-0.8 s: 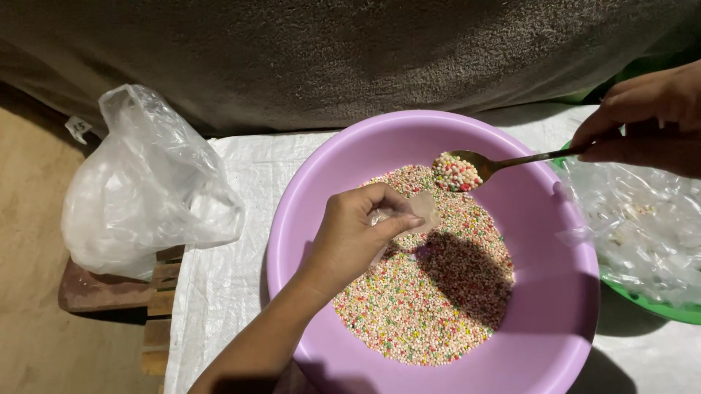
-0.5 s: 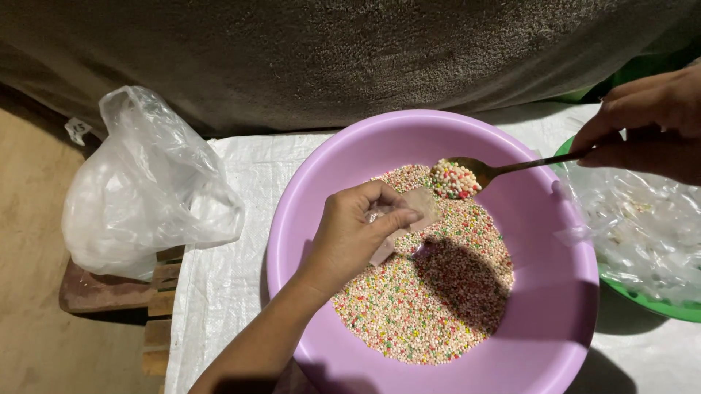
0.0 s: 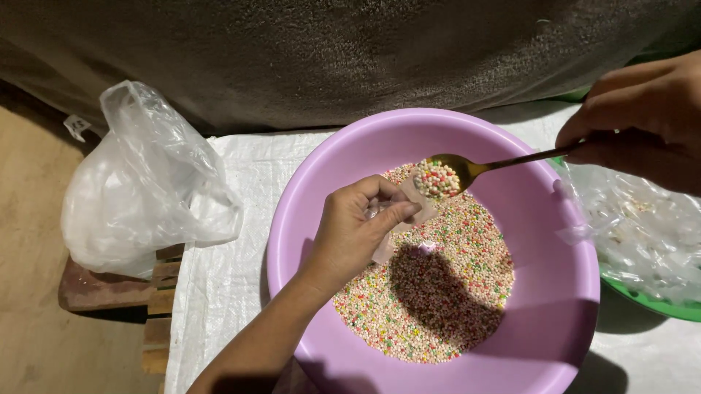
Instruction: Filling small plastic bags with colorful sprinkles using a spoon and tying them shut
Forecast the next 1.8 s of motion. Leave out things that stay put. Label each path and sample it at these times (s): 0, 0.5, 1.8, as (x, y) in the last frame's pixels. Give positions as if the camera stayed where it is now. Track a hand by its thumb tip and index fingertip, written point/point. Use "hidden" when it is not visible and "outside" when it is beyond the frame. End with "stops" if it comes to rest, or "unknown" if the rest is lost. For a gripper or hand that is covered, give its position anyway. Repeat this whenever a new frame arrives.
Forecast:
gold metal spoon: (482, 169) (486, 160) (508, 216)
right hand: (564, 154)/(556, 149) (573, 145)/(569, 146) (600, 204)/(583, 203)

